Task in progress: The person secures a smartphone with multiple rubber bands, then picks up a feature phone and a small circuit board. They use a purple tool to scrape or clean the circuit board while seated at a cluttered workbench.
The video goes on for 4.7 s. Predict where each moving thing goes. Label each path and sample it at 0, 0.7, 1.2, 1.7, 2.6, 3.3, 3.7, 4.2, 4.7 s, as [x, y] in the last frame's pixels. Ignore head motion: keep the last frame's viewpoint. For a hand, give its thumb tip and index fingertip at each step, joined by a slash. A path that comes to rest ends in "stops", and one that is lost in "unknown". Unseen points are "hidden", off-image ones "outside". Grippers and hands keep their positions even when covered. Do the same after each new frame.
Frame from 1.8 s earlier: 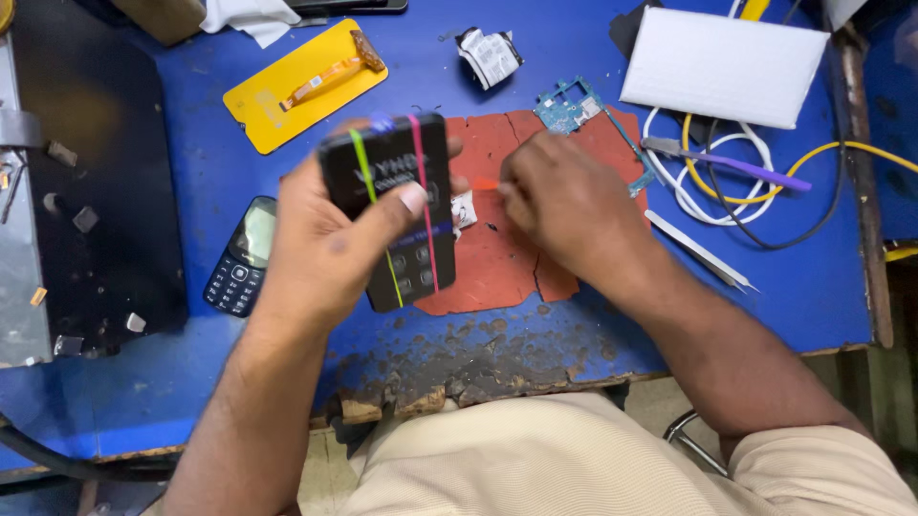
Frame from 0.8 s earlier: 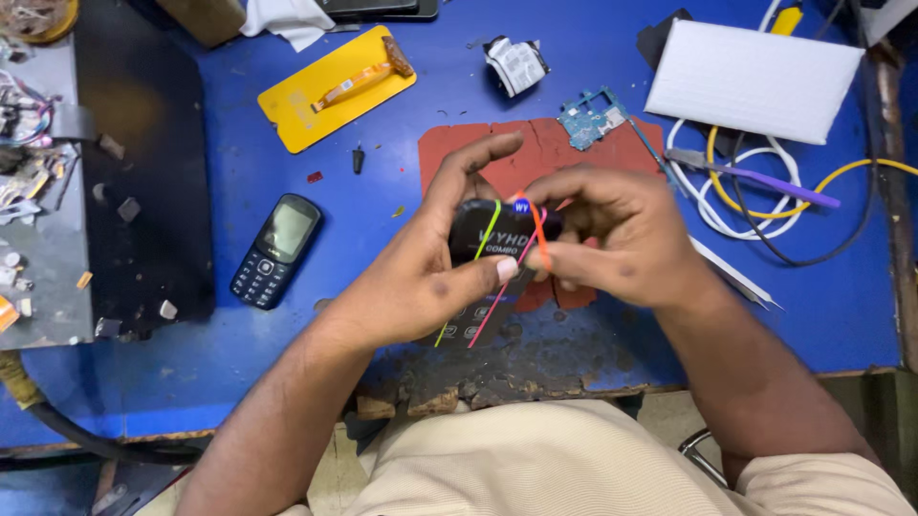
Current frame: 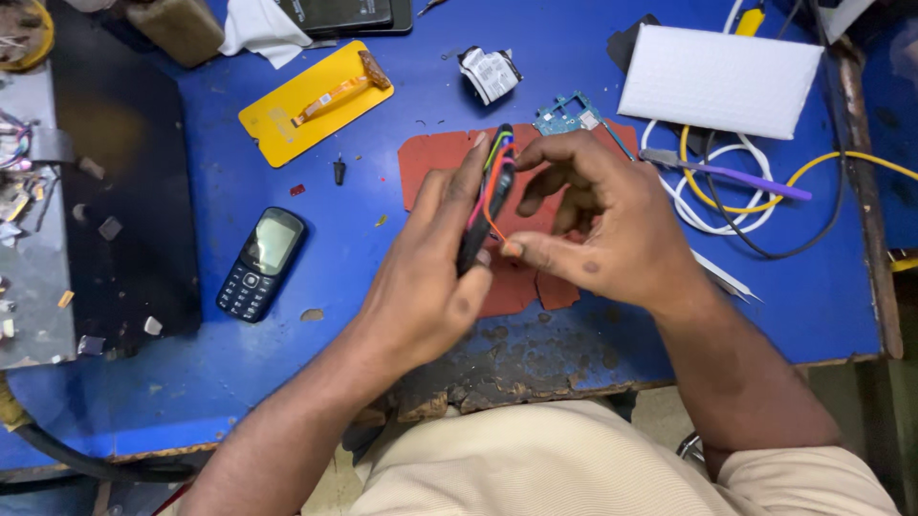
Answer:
black smartphone: [486, 198] [415, 192] [436, 200] [453, 175] [422, 208] [400, 220] [418, 188] [419, 206] [374, 200]
orange rubber band: [492, 198] [461, 168] [454, 184] [470, 167] [453, 197] [411, 216] [414, 181] [436, 265] [440, 249]
left hand: [475, 262]/[473, 143] [418, 249]/[454, 169] [419, 258]/[469, 174] [466, 213]/[377, 100] [399, 182]/[367, 92] [329, 194]/[385, 81] [464, 215]/[381, 101] [443, 207]/[394, 78] [384, 189]/[335, 54]
right hand: [511, 252]/[529, 165] [527, 202]/[531, 179] [519, 209]/[509, 192] [491, 224]/[506, 206] [487, 248]/[503, 226] [477, 268]/[472, 244] [458, 293]/[468, 273] [448, 304]/[499, 303] [483, 274]/[516, 277]

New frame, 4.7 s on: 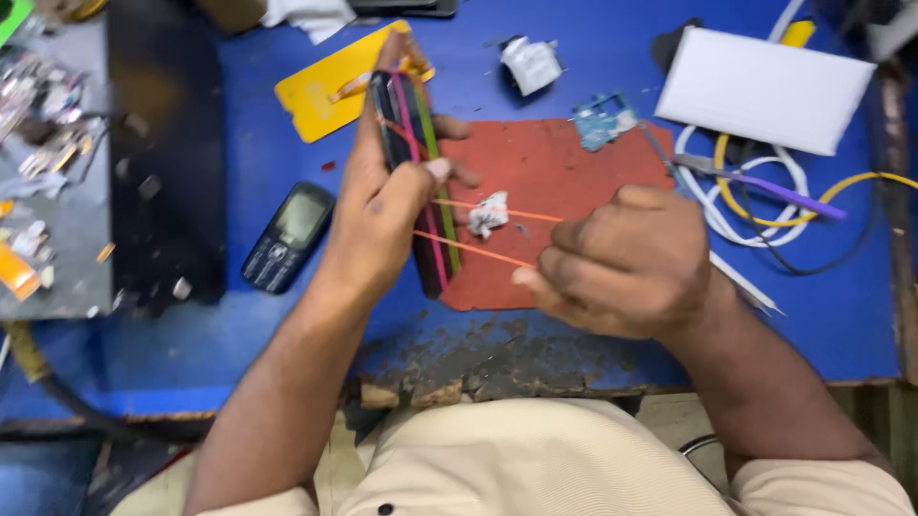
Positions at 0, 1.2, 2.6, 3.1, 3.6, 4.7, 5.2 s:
black smartphone: [416, 183] [476, 137] [514, 175] [510, 172] [509, 171] [503, 164] [511, 147]
orange rubber band: [480, 236] [479, 136] [514, 173] [510, 173] [512, 174] [511, 164] [515, 150]
left hand: [428, 173]/[392, 36] [446, 149]/[383, 82] [475, 170]/[459, 140] [472, 167]/[457, 134] [470, 170]/[458, 137] [471, 165]/[460, 122] [473, 165]/[462, 116]
right hand: [521, 264]/[555, 269] [535, 193]/[536, 144] [513, 235]/[565, 145] [510, 240]/[578, 136] [513, 238]/[564, 137] [509, 235]/[557, 121] [508, 220]/[570, 117]

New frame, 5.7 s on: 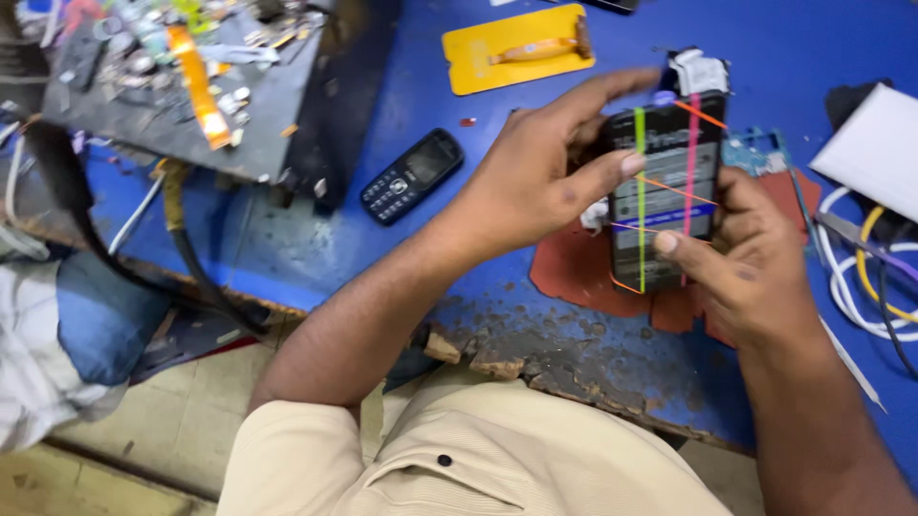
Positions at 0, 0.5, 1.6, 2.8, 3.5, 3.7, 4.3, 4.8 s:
black smartphone: [663, 193] [692, 179] [682, 178] [636, 212] [680, 166] [626, 161] [653, 266] [607, 157]
orange rubber band: [671, 189] [687, 166] [683, 170] [643, 213] [681, 163] [691, 201] [651, 269] [607, 125]
light green rubber band: hidden hidden hidden hidden [775, 196] [687, 230] [691, 254] [602, 169]
left hand: [636, 160]/[639, 80] [108, 8]/outside unknown
right hand: [661, 238]/[674, 172] [674, 226]/[701, 183] [673, 223]/[697, 169] [698, 208]/[686, 184] [751, 210]/[766, 161] [673, 233]/[707, 175] [697, 267]/[703, 232] [602, 256]/[612, 243]

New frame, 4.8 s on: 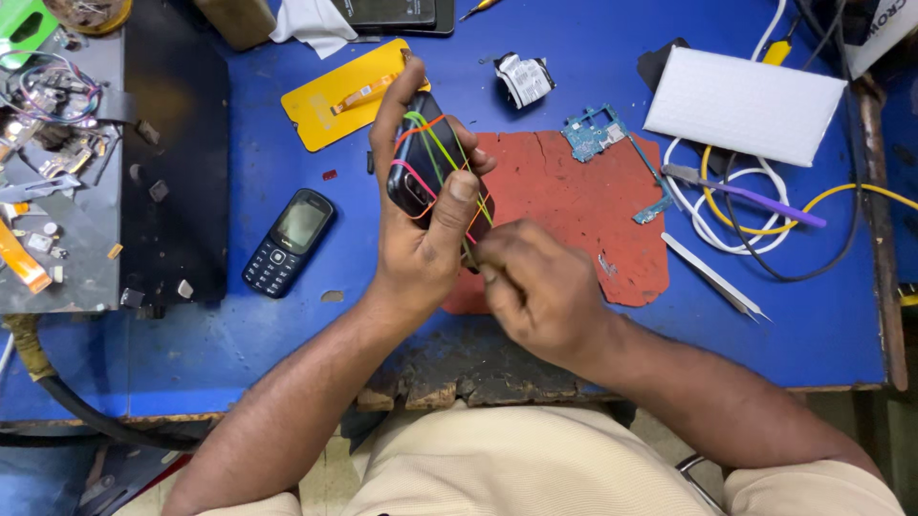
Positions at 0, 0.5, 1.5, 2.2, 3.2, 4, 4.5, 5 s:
black smartphone: [442, 179] [498, 176] [388, 158] [418, 165] [435, 175] [414, 165] [393, 155] [365, 140]
orange rubber band: [430, 151] [496, 172] [388, 162] [418, 171] [435, 173] [414, 161] [393, 161] [357, 140]
light green rubber band: [452, 186] [559, 175] [538, 154] [482, 230] [473, 168] [557, 177] [443, 206] [387, 149]
left hand: [472, 181]/[409, 91] [502, 205]/[466, 120] [388, 147]/[384, 71] [434, 153]/[428, 110] [470, 213]/[483, 140] [457, 194]/[474, 132] [435, 172]/[426, 115] [392, 156]/[370, 94]
right hand: [482, 264]/[482, 252] [526, 223]/[558, 196] [683, 162]/[681, 197] [477, 300]/[498, 286] [510, 232]/[534, 218] [639, 164]/[644, 178] [475, 306]/[458, 273] [467, 305]/[441, 248]

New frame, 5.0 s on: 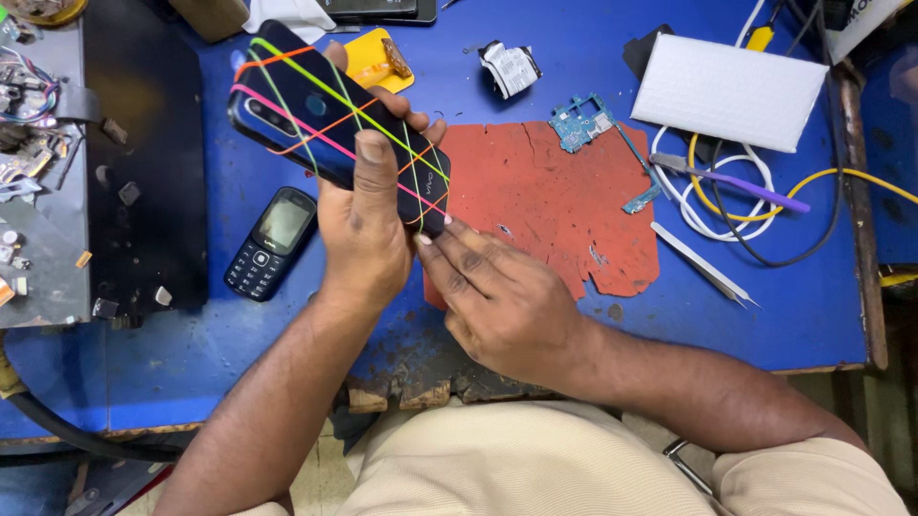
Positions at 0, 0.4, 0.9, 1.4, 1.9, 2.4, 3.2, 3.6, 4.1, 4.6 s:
black smartphone: [341, 126] [352, 131] [447, 165] [441, 172] [448, 179] [452, 184] [453, 172] [458, 177] [495, 200] [507, 190]
orange rubber band: [333, 126] [341, 121] [441, 154] [427, 162] [426, 157] [430, 162] [433, 147] [438, 152] [495, 205] [507, 192]
light green rubber band: [366, 136] [372, 138] [458, 162] [448, 175] [452, 185] [456, 193] [460, 181] [465, 188] [498, 212] [513, 200]
left hand: [371, 142]/[346, 77] [348, 134]/[365, 63] [361, 164]/[416, 88] [361, 170]/[355, 64] [453, 206]/[385, 91] [426, 173]/[403, 105] [422, 160]/[398, 96] [428, 164]/[404, 103] [467, 203]/[456, 115] [447, 195]/[429, 103]
right hand: [455, 297]/[426, 239] [475, 268]/[474, 247] [472, 248]/[530, 152] [487, 252]/[506, 163] [499, 252]/[490, 185] [484, 259]/[483, 197] [491, 245]/[486, 187] [487, 246]/[486, 185] [545, 189]/[470, 189] [576, 178]/[482, 179]

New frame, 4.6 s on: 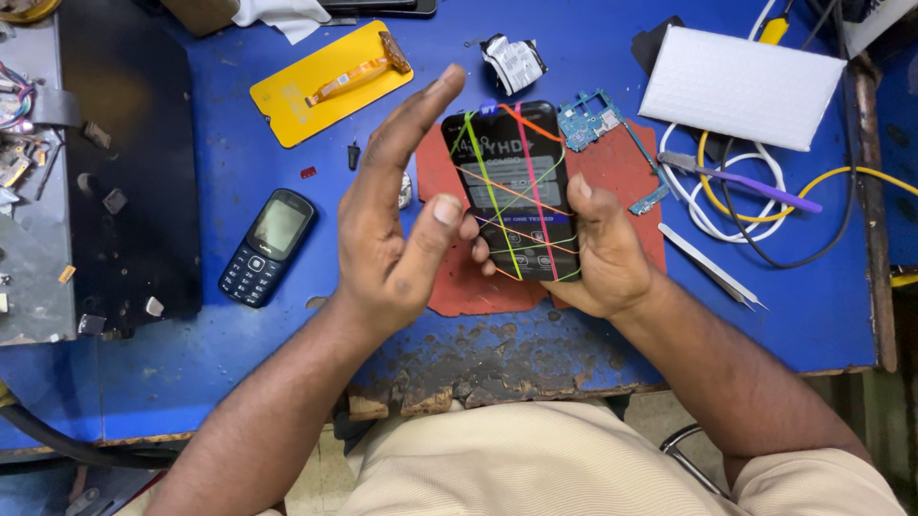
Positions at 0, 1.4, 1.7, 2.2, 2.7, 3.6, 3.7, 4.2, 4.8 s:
black smartphone: [514, 191] [543, 184] [521, 197] [489, 181] [493, 180] [509, 146] stops
orange rubber band: [514, 192] [539, 183] [518, 189] [488, 179] [492, 178] [505, 135] stops
light green rubber band: [519, 201] [546, 198] [526, 205] [492, 192] [496, 192] [508, 159] stops
left hand: [453, 199]/[435, 102] [455, 192]/[473, 120] [448, 173]/[473, 145] [424, 152]/[437, 127] [419, 164]/[442, 120] [484, 246]/[481, 131] [489, 252]/[472, 130] [498, 240]/[464, 120] [497, 244]/[468, 120]
right hand: [586, 179]/[487, 178] [610, 175]/[505, 165] [590, 179]/[485, 192] [553, 203]/[470, 171] [544, 194]/[492, 167] [582, 178]/[514, 133] [579, 184]/[515, 131] stops

